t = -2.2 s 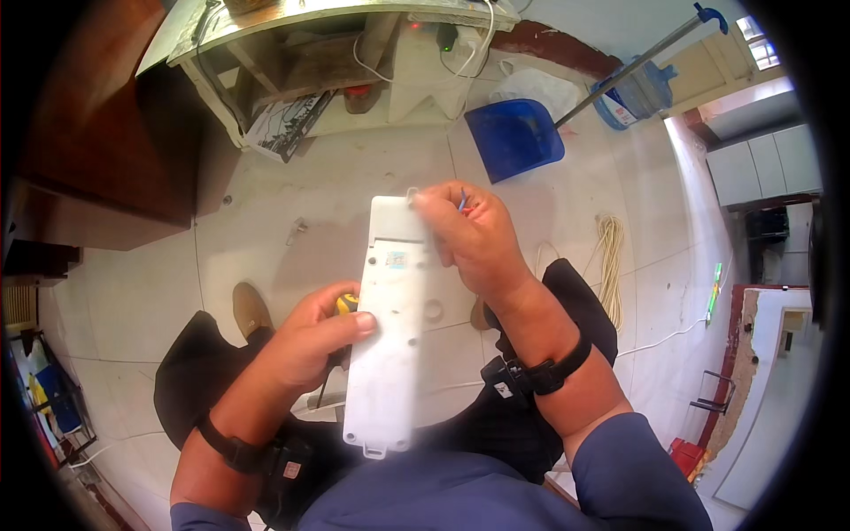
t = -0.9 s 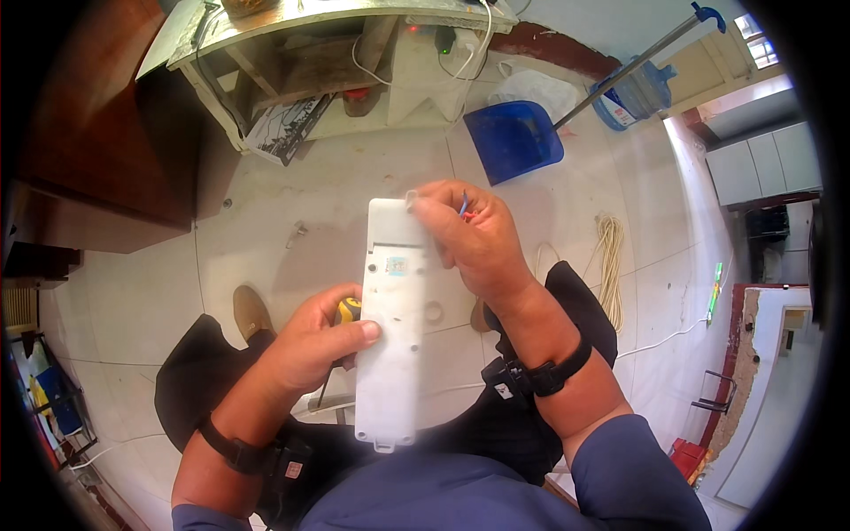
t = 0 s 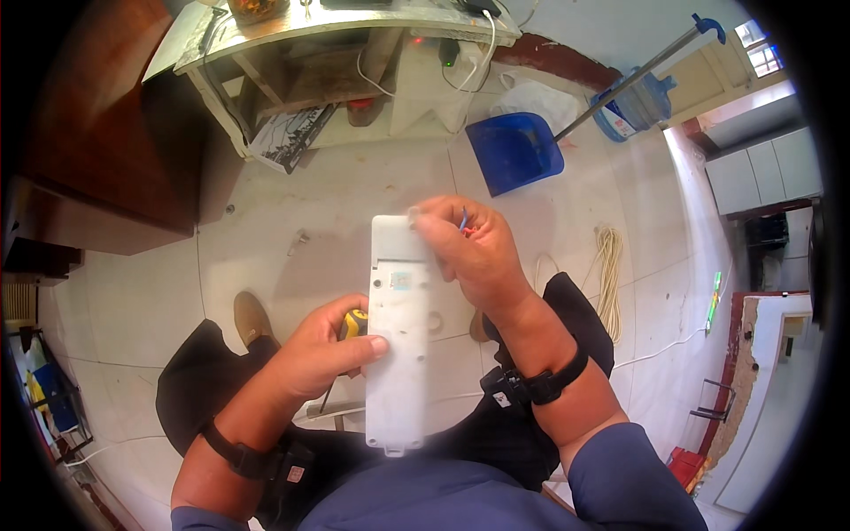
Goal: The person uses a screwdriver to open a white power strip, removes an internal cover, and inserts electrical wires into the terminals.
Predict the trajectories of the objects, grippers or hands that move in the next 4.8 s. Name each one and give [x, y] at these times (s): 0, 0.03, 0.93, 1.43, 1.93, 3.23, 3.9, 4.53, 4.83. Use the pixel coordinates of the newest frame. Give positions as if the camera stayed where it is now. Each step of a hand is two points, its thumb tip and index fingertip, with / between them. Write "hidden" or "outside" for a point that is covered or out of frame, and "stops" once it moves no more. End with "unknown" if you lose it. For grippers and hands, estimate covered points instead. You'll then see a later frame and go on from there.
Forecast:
white power strip: [398, 332] [398, 332] [398, 332] [395, 331] [392, 338] [320, 222] [337, 241] stops
yellow and black screwdriver: [353, 325] [353, 325] [353, 326] [350, 325] [346, 327] [294, 293] [293, 312] stops
left hand: [383, 336]/[388, 316] [383, 336]/[388, 316] [385, 339]/[391, 315] [378, 344]/[388, 307] [376, 341]/[383, 314] [292, 224]/[322, 229] [310, 237]/[338, 234] [312, 244]/[338, 240] [314, 244]/[339, 240]
right hand: [420, 219]/[428, 238] [419, 219]/[428, 238] [421, 220]/[429, 240] [422, 222]/[422, 232] [433, 215]/[425, 203] [378, 290]/[369, 240] [385, 293]/[329, 302] [386, 305]/[332, 313] unknown

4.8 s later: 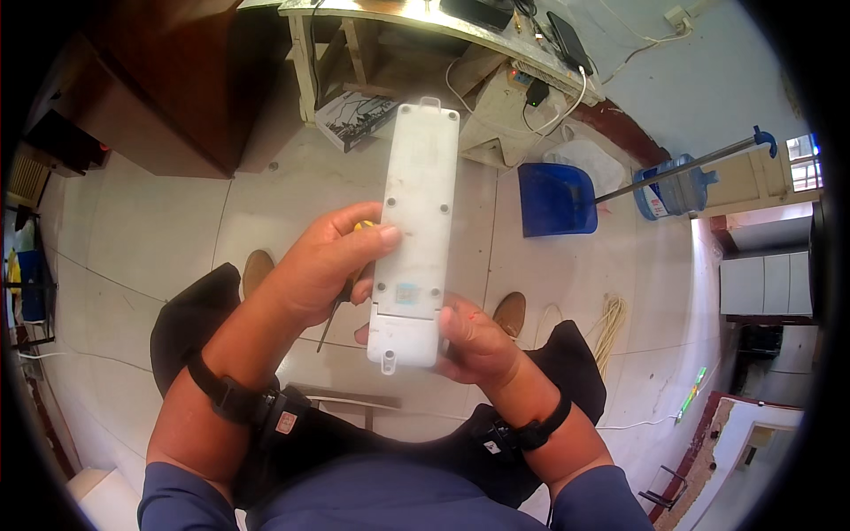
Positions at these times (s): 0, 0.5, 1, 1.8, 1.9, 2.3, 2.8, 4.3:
white power strip: [416, 235] [415, 236] [415, 239] [412, 239] [411, 236] [390, 212] [389, 207] [391, 214]
yellow and black screwdriver: [344, 288] [344, 288] [345, 289] [344, 288] [344, 286] [334, 275] [337, 271] [342, 273]
left hand: [396, 226]/[414, 231] [394, 227]/[414, 222] [395, 224]/[412, 226] [395, 223]/[409, 234] [394, 222]/[409, 231] [374, 203]/[383, 216] [372, 200]/[379, 212] [378, 209]/[381, 220]

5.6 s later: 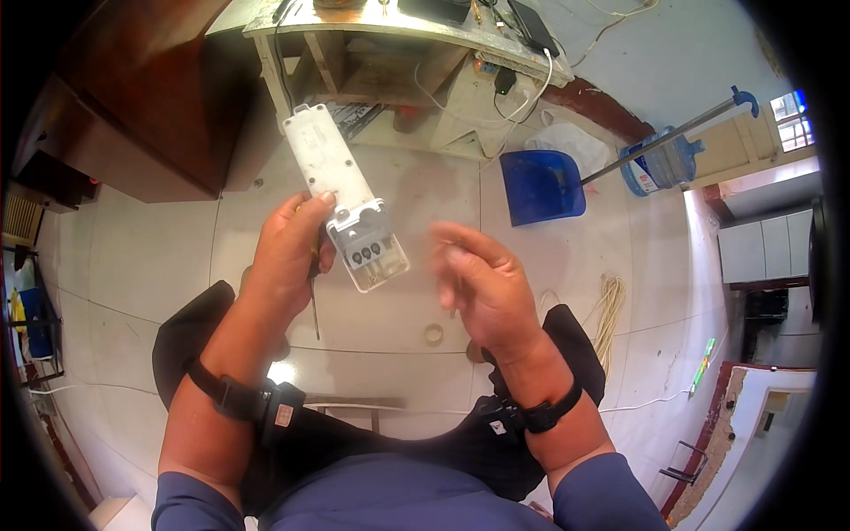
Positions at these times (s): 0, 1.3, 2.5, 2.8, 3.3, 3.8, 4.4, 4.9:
white power strip: [345, 196] [333, 185] [410, 207] [431, 203] [444, 200] stops
yellow and black screwdriver: [315, 259] [305, 246] [345, 304] [308, 215] [378, 104] [386, 151] [394, 160] [395, 161]
left hand: [327, 190]/[338, 203] [309, 174]/[324, 190] [377, 199]/[389, 216] [311, 176]/[316, 155] [360, 60]/outside [371, 123]/[371, 68] [392, 138]/[386, 83] [390, 139]/[384, 85]
right hand: [451, 253]/[428, 231] [435, 273]/[425, 261] [448, 213]/[391, 226] [472, 204]/[417, 209] [482, 197]/[430, 208] [481, 195]/[427, 207] stops

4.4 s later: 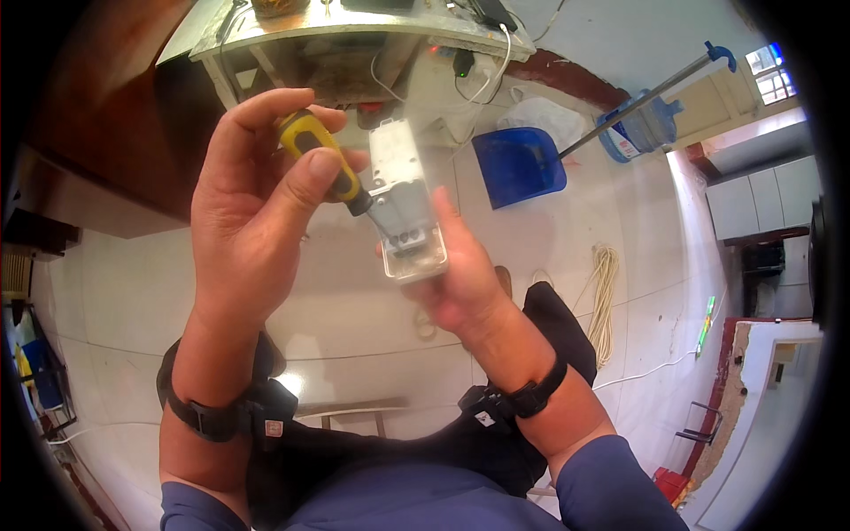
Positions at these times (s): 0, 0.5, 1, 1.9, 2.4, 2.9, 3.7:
yellow and black screwdriver: [332, 173] [332, 173] [335, 186] [331, 186] [339, 195] stops
left hand: [323, 150]/[314, 91] [321, 152]/[312, 93] [308, 176]/[312, 114] [338, 189]/[326, 115] [346, 196]/[332, 131] [329, 189]/[330, 130] [329, 191]/[325, 122]
right hand: [445, 188]/[391, 209] [442, 192]/[390, 207] [432, 199]/[383, 217] [422, 200]/[384, 221] [430, 202]/[385, 217] [432, 198]/[391, 210] [441, 191]/[401, 209]

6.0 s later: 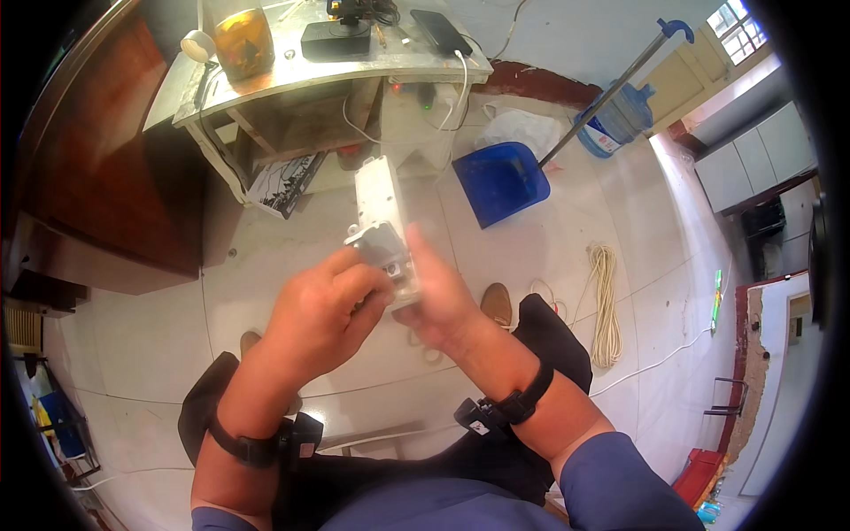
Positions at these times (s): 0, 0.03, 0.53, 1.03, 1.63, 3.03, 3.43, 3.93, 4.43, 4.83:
white power strip: [385, 231] [386, 231] [403, 231] [391, 227] [402, 226] [398, 229] [392, 231] [384, 240] stops
yellow and black screwdriver: [359, 303] [359, 302] [114, 246] [118, 277] [127, 318] hidden [291, 282] [317, 282] [328, 282] [324, 281]
left hand: [379, 296]/[381, 286] [380, 294]/[380, 284] [131, 200]/[128, 205] unknown
right hand: [413, 228]/[371, 244] [413, 228]/[371, 243] [435, 222]/[397, 244] [426, 218]/[387, 241] [439, 221]/[398, 241] [429, 228]/[388, 239] [432, 227]/[384, 242] [418, 235]/[372, 248] stops

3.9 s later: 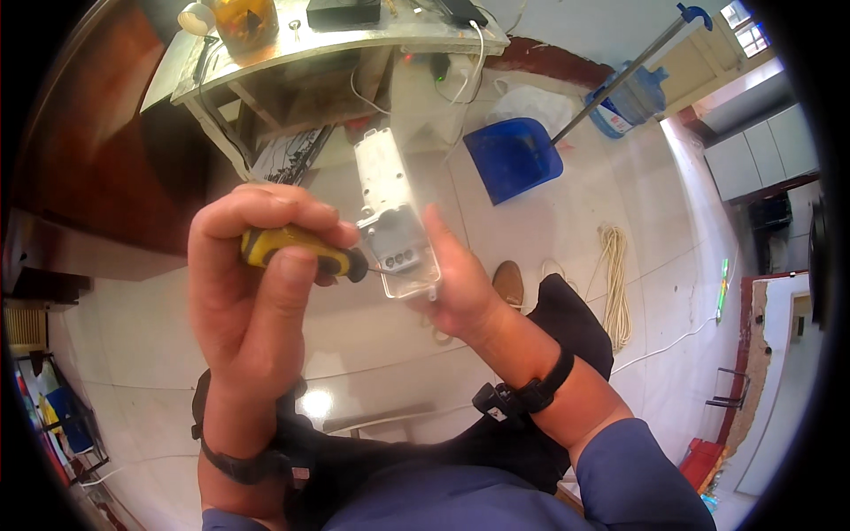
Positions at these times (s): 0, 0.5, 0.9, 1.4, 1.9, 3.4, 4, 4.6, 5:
white power strip: [394, 212] [391, 213] [392, 214] [396, 213] [393, 216] [380, 243] stops
yellow and black screwdriver: [323, 256] [335, 256] [331, 255] [343, 250] [349, 248] [334, 222] [329, 222] [336, 225] [326, 231]
left hand: [290, 248]/[289, 197] [318, 248]/[308, 205] [311, 246]/[293, 203] [323, 254]/[316, 167] [361, 267]/[331, 168] [349, 224]/[317, 153] [328, 221]/[308, 164] [342, 222]/[314, 156] [335, 230]/[304, 181]
right hand: [431, 207]/[381, 221] [426, 209]/[377, 224] [427, 209]/[378, 226] [429, 210]/[377, 225] [423, 210]/[375, 225] [405, 223]/[379, 258] stops

